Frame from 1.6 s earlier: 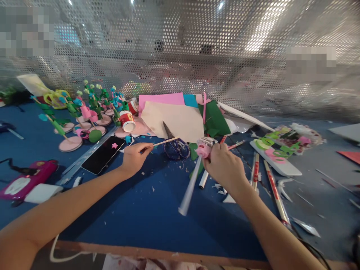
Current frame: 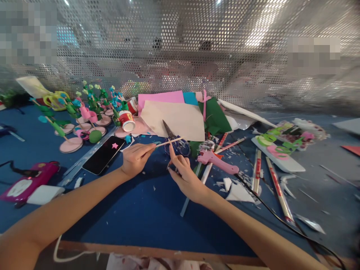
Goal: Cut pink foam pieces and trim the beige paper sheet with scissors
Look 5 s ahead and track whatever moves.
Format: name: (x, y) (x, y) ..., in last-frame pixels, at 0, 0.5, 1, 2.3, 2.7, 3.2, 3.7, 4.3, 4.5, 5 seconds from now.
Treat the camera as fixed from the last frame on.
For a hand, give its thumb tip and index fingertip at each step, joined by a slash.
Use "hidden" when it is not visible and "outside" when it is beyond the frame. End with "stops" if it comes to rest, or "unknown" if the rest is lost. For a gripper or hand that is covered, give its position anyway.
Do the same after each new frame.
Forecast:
right hand: (171, 169)/(169, 144) (172, 168)/(166, 146) (176, 165)/(172, 143) (183, 159)/(181, 137) (182, 159)/(176, 140) (180, 163)/(169, 145) (181, 162)/(172, 142) (177, 165)/(169, 144) stops

